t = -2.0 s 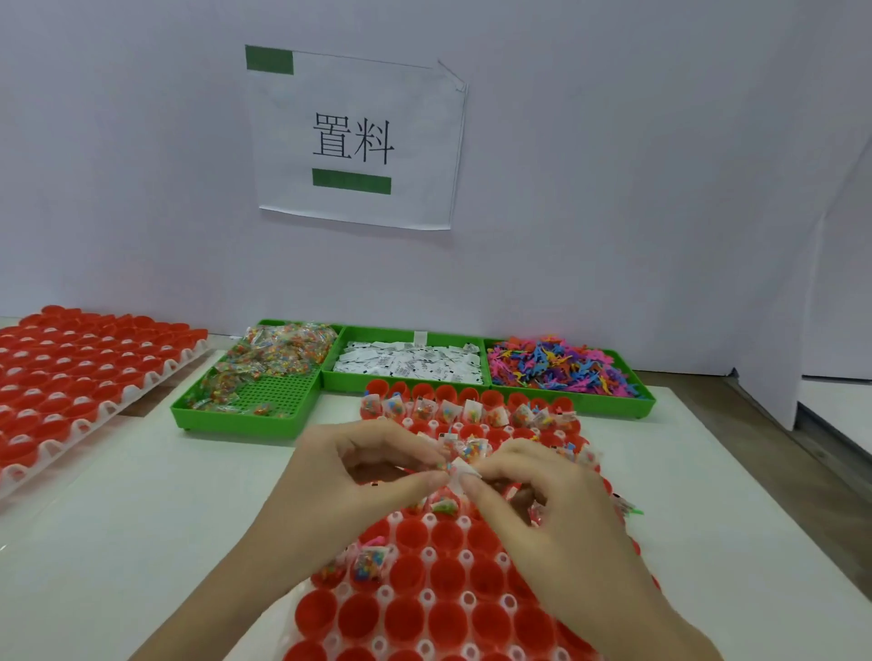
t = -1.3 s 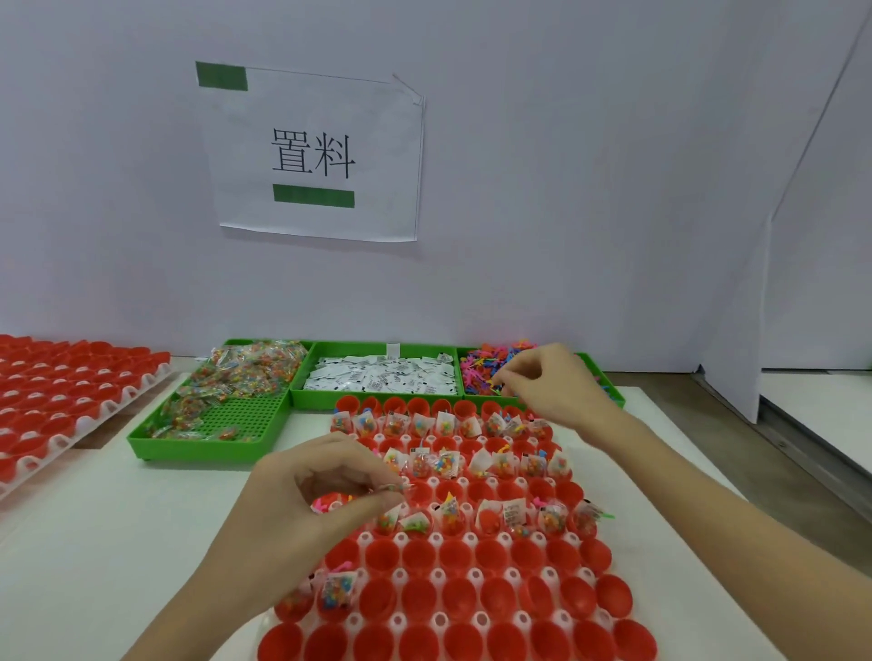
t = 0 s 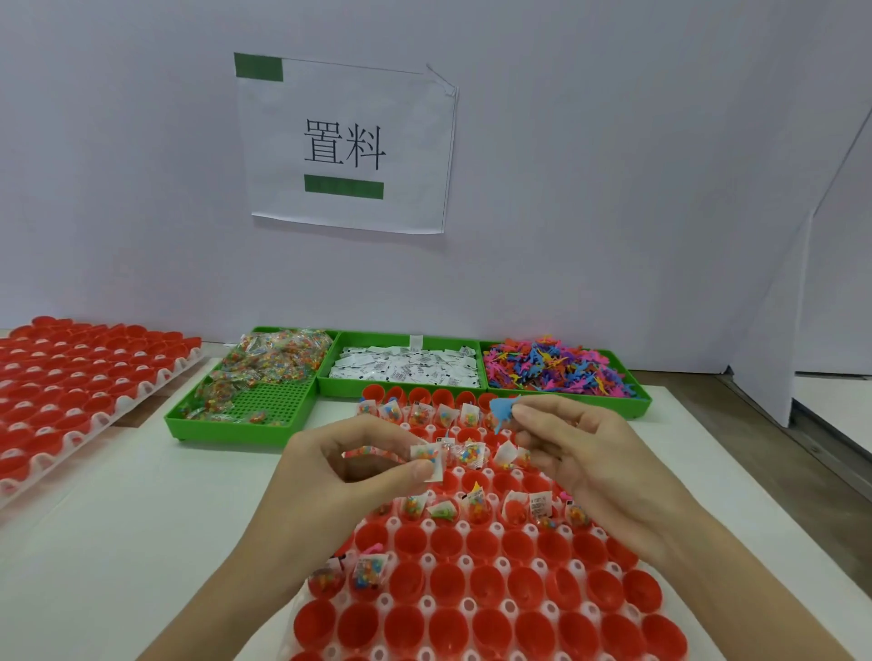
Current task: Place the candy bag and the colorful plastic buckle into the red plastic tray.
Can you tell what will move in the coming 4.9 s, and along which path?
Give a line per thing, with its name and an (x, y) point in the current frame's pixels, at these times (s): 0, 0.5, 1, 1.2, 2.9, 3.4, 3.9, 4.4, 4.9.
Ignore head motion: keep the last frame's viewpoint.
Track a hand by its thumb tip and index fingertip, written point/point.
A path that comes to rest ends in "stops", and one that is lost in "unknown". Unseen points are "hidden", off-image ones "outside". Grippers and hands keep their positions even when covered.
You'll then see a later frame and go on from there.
clear candy bag: (426, 461) (440, 480) (440, 500) (425, 532) (405, 580) stops
small white paper packet: (429, 465) (438, 477) (439, 502) (423, 538) hidden hidden hidden hidden hidden
blue plastic buckle: (501, 410) (448, 471) hidden hidden (407, 571) hidden hidden hidden hidden
left hand: (430, 469)/(420, 449) (446, 492)/(438, 475) (433, 511)/(424, 488) (420, 525)/(419, 507) unknown
right hand: (522, 415)/(505, 406) (456, 476)/(450, 471) (449, 499)/(444, 492) (433, 527)/(431, 524) (417, 579)/(417, 578) (451, 509)/(442, 523) (495, 463)/(483, 486) (510, 451)/(496, 474) (510, 449)/(497, 470)

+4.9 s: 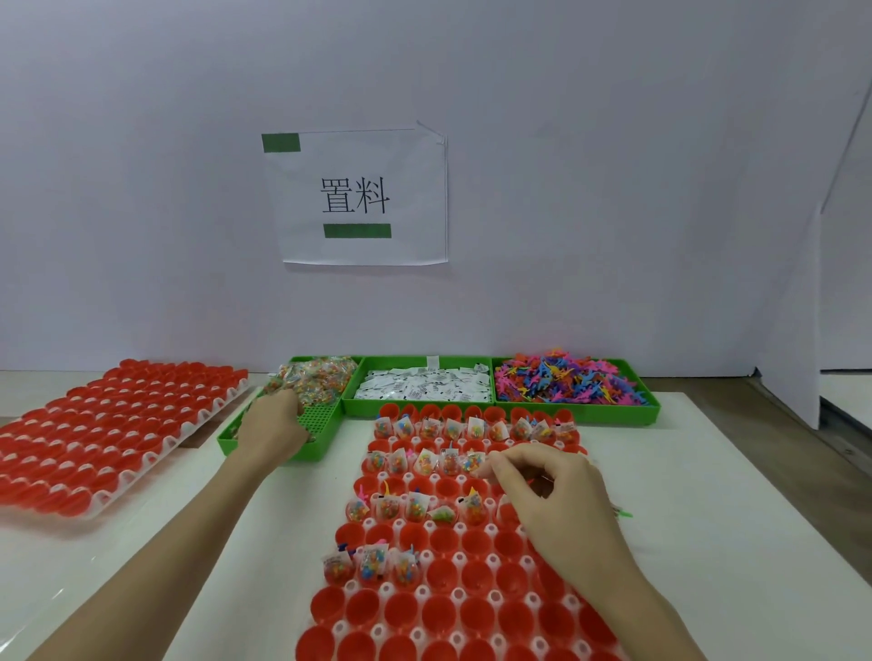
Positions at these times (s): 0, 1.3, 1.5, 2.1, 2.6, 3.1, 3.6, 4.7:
clear candy bag: hidden (361, 434) (373, 436) (381, 442) hidden hidden hidden hidden
small white paper packet: hidden hidden hidden hidden hidden hidden (472, 377) (501, 438)
left hand: (296, 432)/(296, 417) (373, 444)/(351, 448) (383, 451)/(361, 451) (377, 454)/(381, 441) (346, 455)/(362, 429) (347, 461)/(366, 436) (351, 466)/(368, 442) (366, 435)/(376, 420)
right hand: (490, 454)/(478, 473) (508, 449)/(494, 464) (504, 454)/(489, 469) (470, 392)/(465, 411) (469, 385)/(472, 385) (462, 398)/(470, 393) (473, 380)/(473, 380) (492, 451)/(501, 456)

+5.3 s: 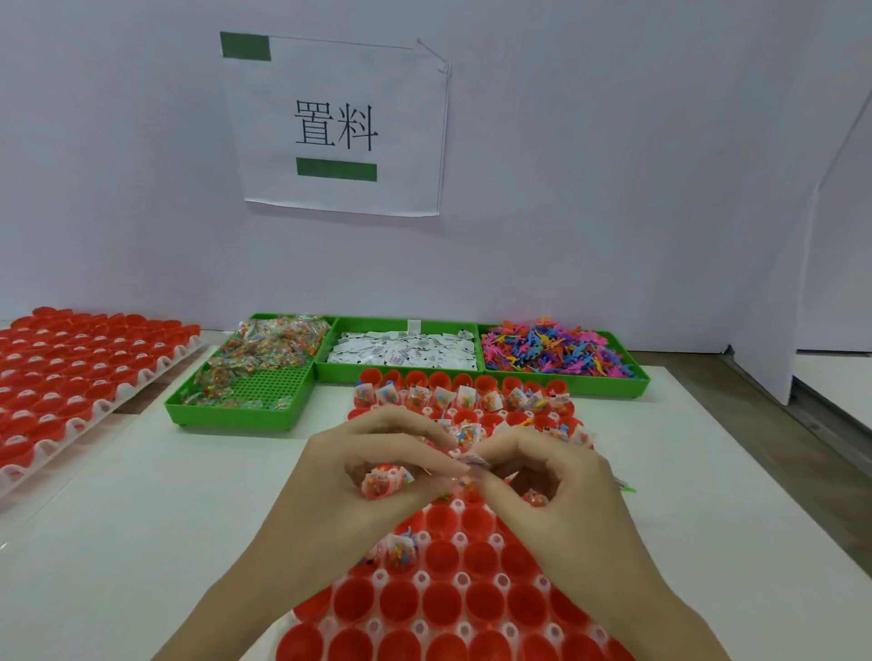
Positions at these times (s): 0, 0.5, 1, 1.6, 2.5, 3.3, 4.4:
clear candy bag: (461, 465) (449, 467) (406, 430) hidden hidden hidden (450, 465)
small white paper packet: (471, 461) (448, 461) (399, 426) hidden hidden hidden (450, 462)
left hand: (450, 479)/(463, 464) (438, 466)/(452, 436) (404, 435)/(414, 425) (397, 443)/(404, 445) (393, 441)/(401, 439) (392, 436)/(405, 421) (446, 474)/(445, 453)
right hand: (470, 470)/(463, 468) (470, 478)/(448, 465) (543, 433)/(514, 431) (534, 343)/(509, 345) (522, 344)/(519, 340) (542, 333)/(535, 328) (463, 473)/(450, 455)

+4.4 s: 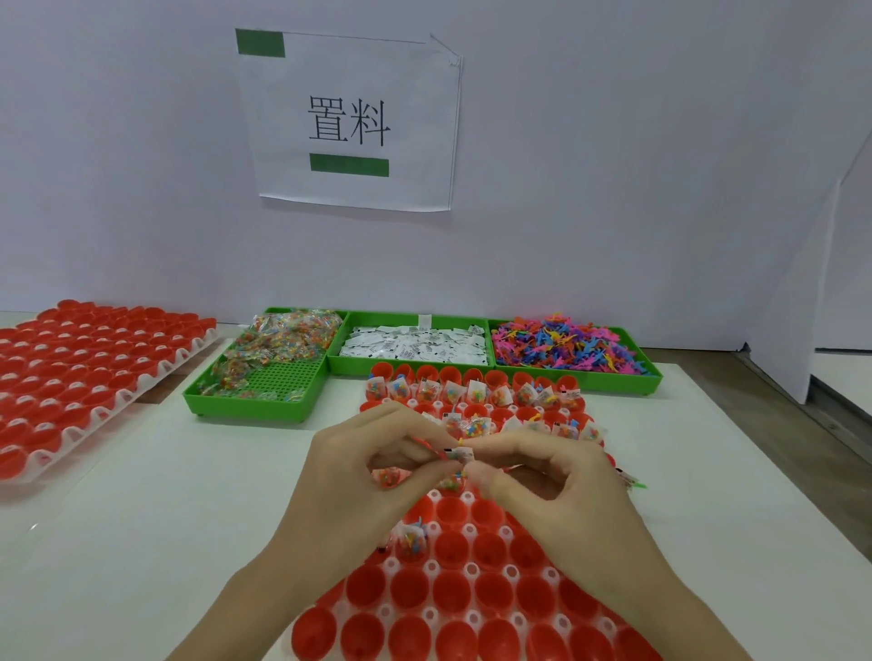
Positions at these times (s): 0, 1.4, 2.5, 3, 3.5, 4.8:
clear candy bag: (459, 457) (457, 540) stops
small white paper packet: (459, 454) (458, 537) hidden hidden hidden hidden
yellow plastic buckle: (465, 442) hidden (455, 527) stops
left hand: (455, 465)/(454, 445) (458, 550)/(448, 538) (445, 497)/(441, 513) (314, 393)/(306, 407) (274, 363)/(275, 362) (212, 364)/(230, 363)
right hand: (472, 465)/(459, 447) (458, 549)/(457, 544) (479, 482)/(469, 496) (619, 377)/(577, 407) (627, 374)/(586, 406) (612, 381)/(575, 416)

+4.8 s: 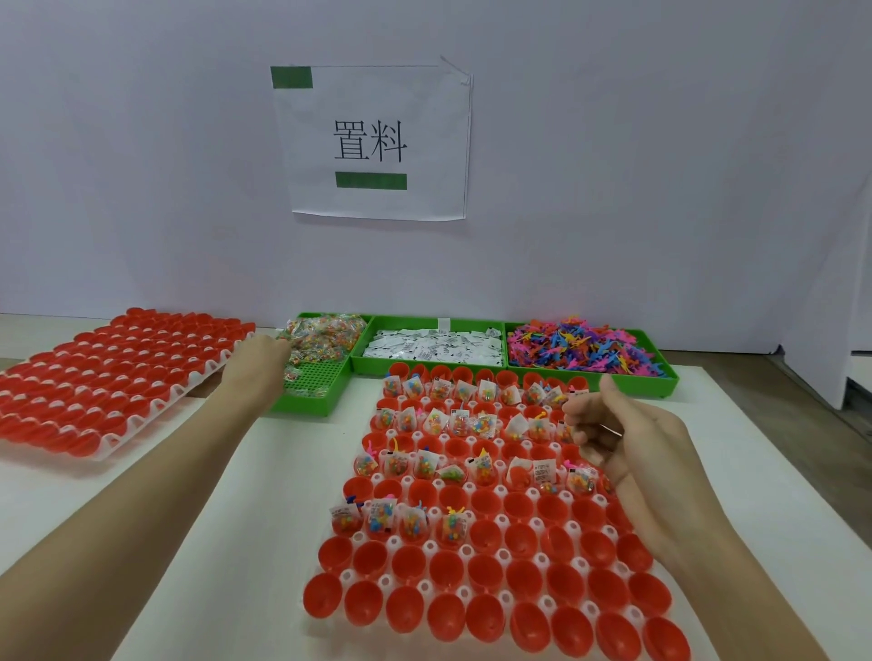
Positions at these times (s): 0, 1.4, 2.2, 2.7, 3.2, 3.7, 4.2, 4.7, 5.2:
clear candy bag: (290, 371) (426, 390) hidden hidden hidden (416, 387) (460, 446) (447, 425) (446, 424)
small white paper packet: hidden hidden hidden hidden (470, 341) (462, 399) (460, 438) (447, 423) (446, 423)
left hand: (250, 363)/(265, 362) (421, 398)/(431, 383) (394, 398)/(378, 402) (381, 391)/(365, 398) (387, 390)/(378, 397) (407, 397)/(407, 384) (451, 448)/(450, 435) (442, 432)/(447, 423) (415, 411)/(414, 405)
right hand: (603, 379)/(564, 411) (609, 378)/(572, 410) (475, 353)/(469, 353) (470, 362)/(485, 358) (463, 340)/(471, 341) (459, 403)/(450, 409) (468, 446)/(450, 448) (506, 396)/(483, 390) (522, 360)/(521, 348)

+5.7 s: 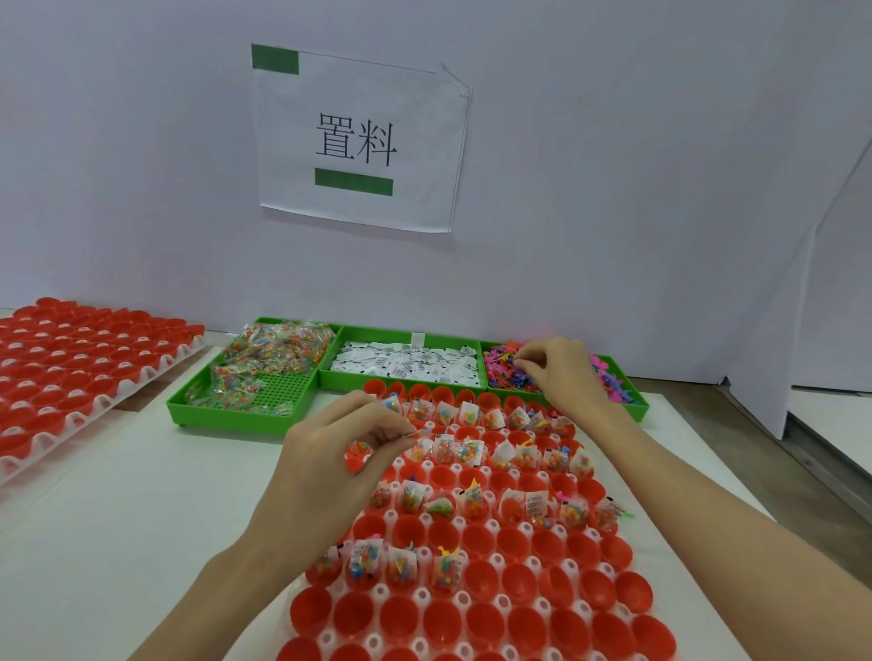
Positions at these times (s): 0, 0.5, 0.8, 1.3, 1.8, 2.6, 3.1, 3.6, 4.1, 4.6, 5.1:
clear candy bag: (452, 455) (452, 454) (475, 477) (480, 486) (493, 554) (488, 577) stops
small white paper packet: (452, 456) (452, 457) (469, 473) (479, 488) (489, 567) (488, 576) (485, 570) (488, 570) (490, 577) stops
purple plastic buckle: hidden (520, 414) (507, 436) (482, 477) (500, 536) (494, 570) (496, 563) stops
left hand: (411, 441)/(408, 437) (447, 462)/(445, 436) (477, 490)/(466, 470) (471, 505)/(470, 487) (504, 560)/(494, 536) (489, 587)/(475, 578) (489, 582)/(480, 579) (482, 574)/(479, 570) (486, 581)/(482, 578) (489, 547)/(477, 547) (302, 361)/(302, 371)
right hand: (518, 361)/(515, 359) (533, 404)/(522, 395) (487, 473)/(477, 462) (488, 499)/(482, 482) (496, 554)/(495, 541) (490, 588)/(488, 578) (485, 585)/(495, 573) (488, 584)/(501, 580) (488, 564)/(486, 564) (531, 501)/(505, 445) (550, 466)/(540, 405)

